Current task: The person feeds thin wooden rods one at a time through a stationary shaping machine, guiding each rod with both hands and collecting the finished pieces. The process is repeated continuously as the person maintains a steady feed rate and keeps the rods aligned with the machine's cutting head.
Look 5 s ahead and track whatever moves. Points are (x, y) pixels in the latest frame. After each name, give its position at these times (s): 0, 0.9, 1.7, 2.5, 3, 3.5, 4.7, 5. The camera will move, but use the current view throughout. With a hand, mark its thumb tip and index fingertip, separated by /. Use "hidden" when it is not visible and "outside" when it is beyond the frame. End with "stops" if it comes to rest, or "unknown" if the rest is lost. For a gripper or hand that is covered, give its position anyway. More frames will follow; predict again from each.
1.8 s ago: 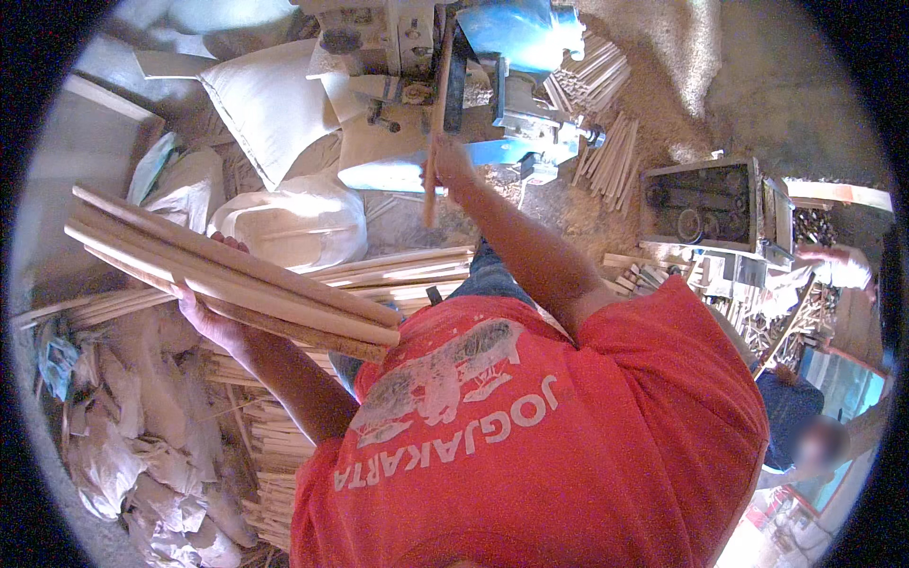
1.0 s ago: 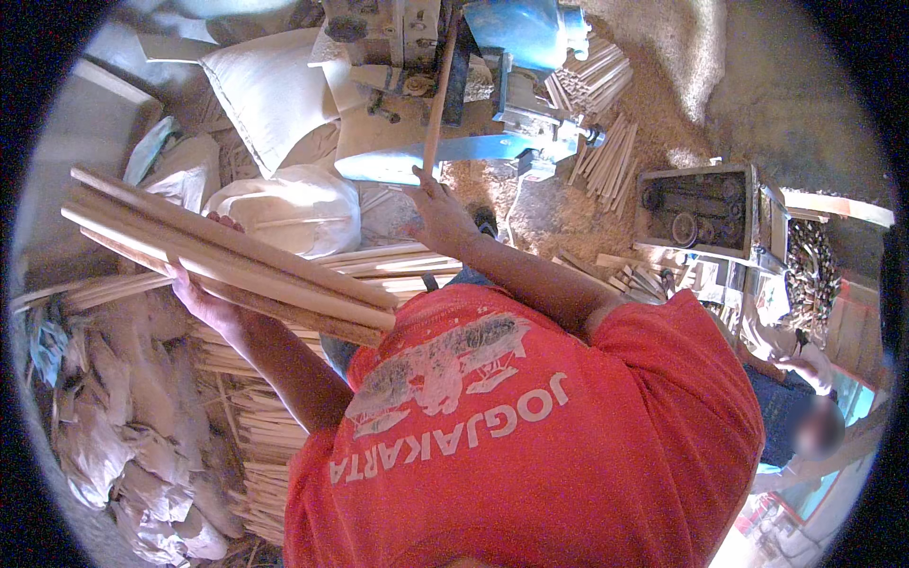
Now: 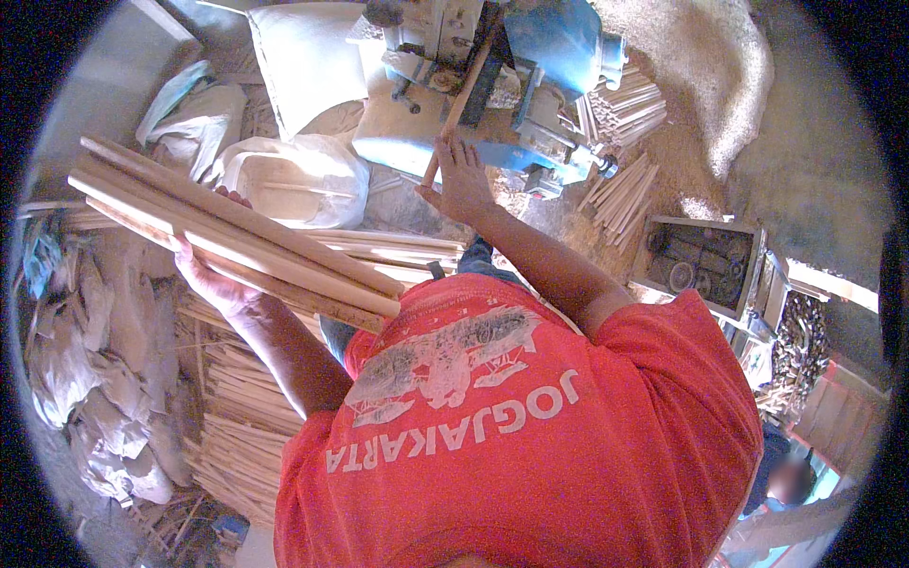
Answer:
bundle of wooden rods: (230, 236) (246, 242) (248, 261) (254, 259) (252, 258) (253, 252) (279, 220) (285, 231)
thin wooden rod: (460, 102) (470, 92) (468, 90) (477, 76) (475, 73) (477, 62) (492, 45) (492, 45)
left hand: (177, 241)/(204, 192) (191, 251)/(215, 205) (194, 267)/(208, 224) (196, 267)/(218, 225) (202, 269)/(213, 229) (206, 258)/(217, 222) (240, 224)/(264, 178) (239, 229)/(247, 196)
right hand: (418, 188)/(442, 136) (430, 168)/(463, 111) (429, 156)/(464, 103) (436, 135)/(466, 98) (444, 125)/(467, 92) (452, 118)/(467, 88) (376, 229)/(383, 216) (381, 210)/(388, 197)

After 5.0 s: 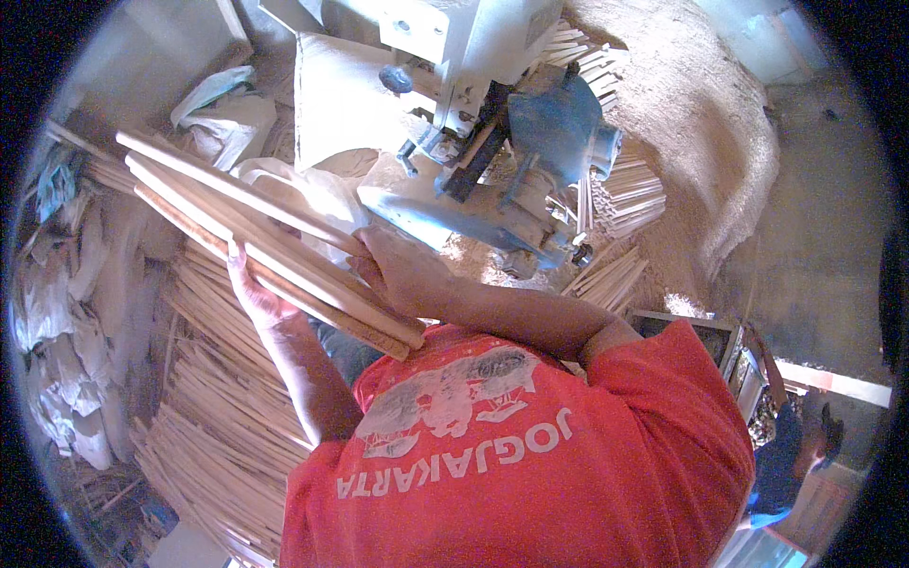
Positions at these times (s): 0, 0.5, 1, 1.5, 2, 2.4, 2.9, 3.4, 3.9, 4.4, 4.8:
bundle of wooden rods: (273, 256) (230, 248) (219, 222) (217, 225) (220, 222) (223, 222) (219, 224) stops
thin wooden rod: (263, 203) (447, 155) (469, 216) (459, 236) (452, 240) (452, 239) (450, 239) (448, 237) (446, 234) (446, 226) (446, 219)
left hand: (234, 242)/(248, 214) (188, 233)/(221, 204) (181, 203)/(217, 177) (182, 209)/(214, 183) (187, 204)/(219, 182) (189, 201)/(222, 180) (182, 206)/(216, 180) (181, 209)/(220, 186) stops
right hand: (356, 260)/(366, 250) (443, 250)/(449, 265) (440, 281)/(428, 298) (439, 279)/(420, 295) (437, 279)/(418, 291) (433, 279)/(416, 285) (431, 275)/(415, 279) (434, 272)/(416, 278) (433, 268)/(413, 276) (434, 261)/(414, 266) (434, 251)/(414, 258)

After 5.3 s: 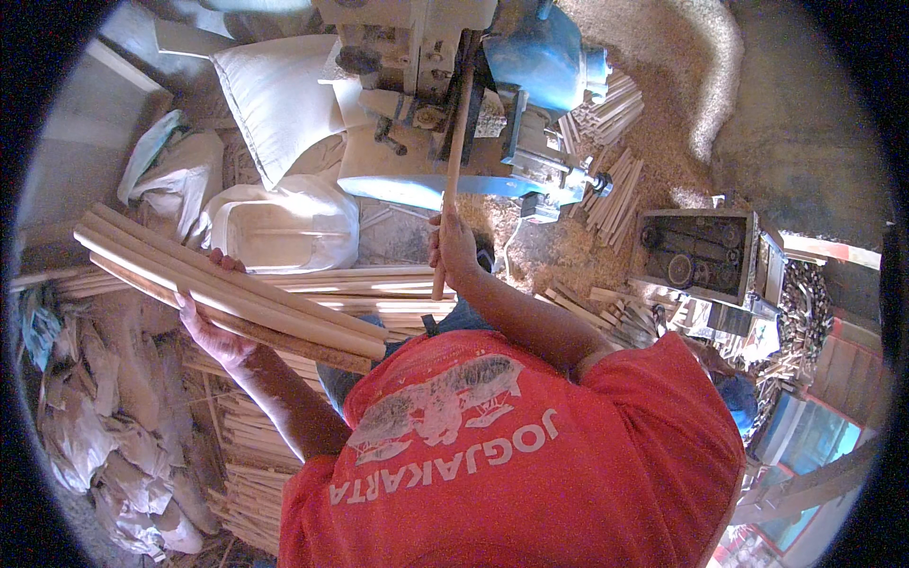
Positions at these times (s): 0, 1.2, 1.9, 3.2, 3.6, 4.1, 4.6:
bundle of wooden rods: (227, 294) (241, 297) (245, 302) (275, 349) (279, 364) stops
thin wooden rod: (452, 179) (447, 175) (445, 173) (440, 168) (440, 168) (442, 156) (442, 153)
left hand: (181, 299)/(204, 254) (191, 296)/(212, 254) (200, 301)/(209, 264) (216, 360)/(220, 320) (219, 381)/(215, 335) stops
right hand: (452, 210)/(433, 224) (445, 162)/(437, 172) (440, 179)/(426, 192) (420, 275)/(412, 237) (422, 273)/(417, 228) (414, 269)/(413, 247) (413, 263)/(413, 247)

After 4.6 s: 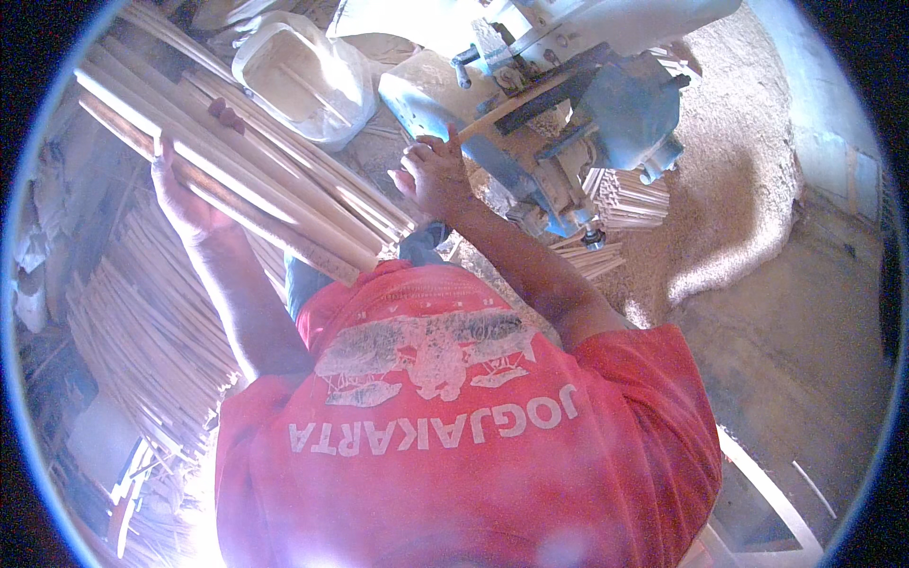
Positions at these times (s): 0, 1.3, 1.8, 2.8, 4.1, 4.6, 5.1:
bundle of wooden rods: (223, 166) (230, 160) (233, 160) (232, 163) (227, 142) (223, 148) (225, 155)
thin wooden rod: (497, 112) (509, 104) (510, 105) (524, 98) (533, 93) stops
left hand: (164, 141)/(194, 106) (174, 129)/(201, 99) (179, 130)/(206, 100) (179, 132)/(198, 108) (174, 107)/(204, 86) (168, 119)/(207, 94) (175, 122)/(199, 97)
right hand: (396, 177)/(406, 165) (426, 156)/(436, 143) (430, 149)/(447, 137) (451, 134)/(492, 100) (453, 128)/(529, 92) (463, 113)/(533, 90) (476, 117)/(510, 105)

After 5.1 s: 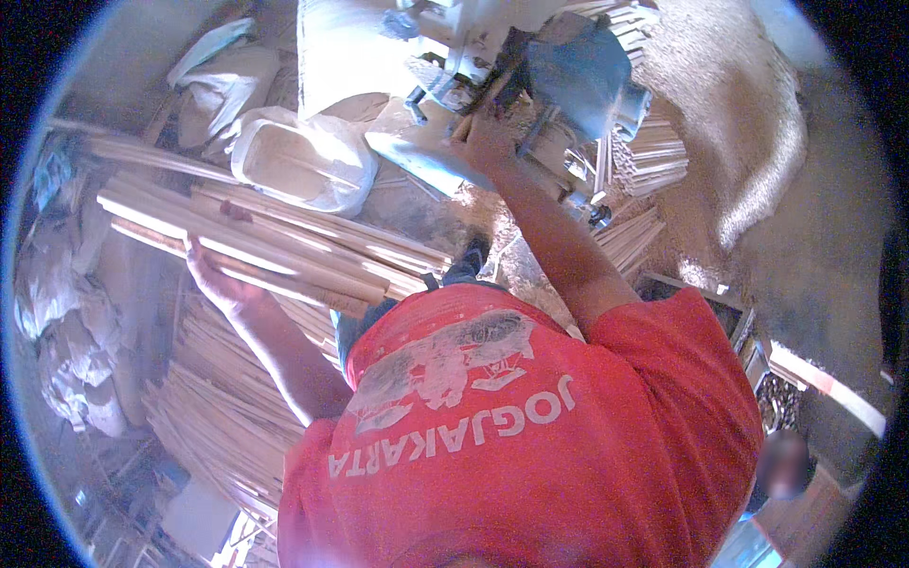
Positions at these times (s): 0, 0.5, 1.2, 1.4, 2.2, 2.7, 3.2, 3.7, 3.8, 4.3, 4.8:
bundle of wooden rods: (239, 250) (245, 248) (247, 250) (245, 252) (246, 244) (249, 235) (257, 228) (274, 199) (279, 197) (280, 211) (235, 206)
thin wooden rod: (483, 98) (488, 96) (492, 95) (493, 91) (507, 79) (507, 78) hidden hidden hidden hidden hidden
thin wooden rod: hidden hidden hidden hidden hidden hidden hidden hidden (273, 173) (312, 97) (470, 162)
left hand: (188, 237)/(203, 211) (192, 239)/(207, 211) (195, 236)/(209, 214) (195, 237)/(210, 216) (198, 231)/(216, 207) (201, 219)/(228, 195) (214, 211)/(232, 189) (264, 187)/(271, 170) (276, 185)/(278, 169) (258, 197)/(274, 174) (211, 184)/(229, 163)
right hand: (447, 142)/(473, 119) (455, 132)/(481, 110) (470, 116)/(488, 104) (471, 118)/(485, 112) (488, 110)/(490, 111) (497, 97)/(508, 78) (500, 97)/(501, 97) (352, 194)/(364, 173) (339, 224)/(355, 199) (383, 200)/(396, 184) (455, 214)/(443, 230)

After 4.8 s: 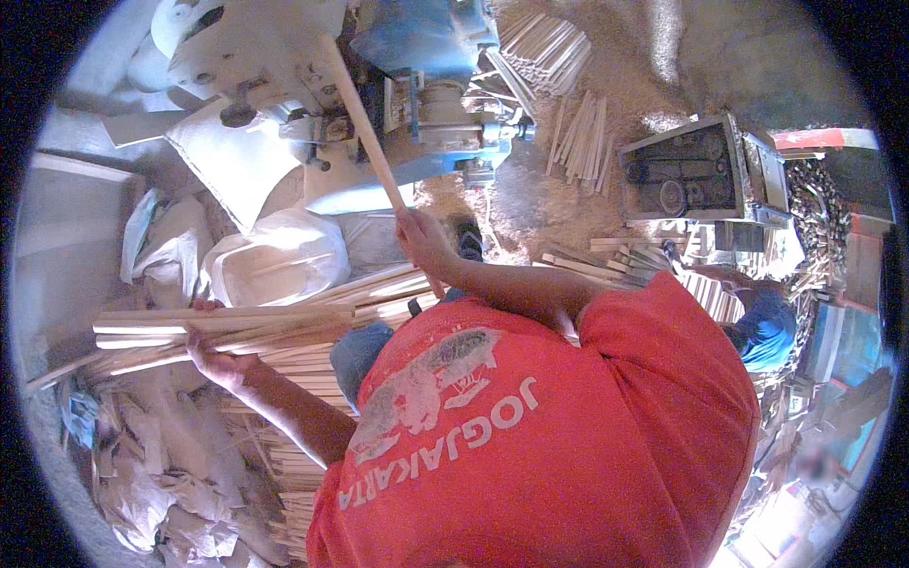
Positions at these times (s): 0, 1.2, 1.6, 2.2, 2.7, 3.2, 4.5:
bundle of wooden rods: (224, 332) (220, 321) (219, 323) (224, 323) (221, 300) (217, 314) (231, 328)
thin wooden rod: (381, 166) (375, 185) (371, 173) (365, 169) (356, 161) (359, 163) (361, 151)
left hand: (194, 328)/(199, 304) (191, 320)/(198, 294) (193, 324)/(201, 298) (197, 323)/(205, 297) (197, 296)/(206, 272) (192, 317)/(197, 288) (197, 330)/(201, 315)
right hand: (399, 215)/(402, 235) (380, 201)/(371, 225) (374, 193)/(366, 214) (357, 186)/(353, 196) (343, 239)/(365, 200) (358, 278)/(350, 242) (369, 254)/(355, 215)

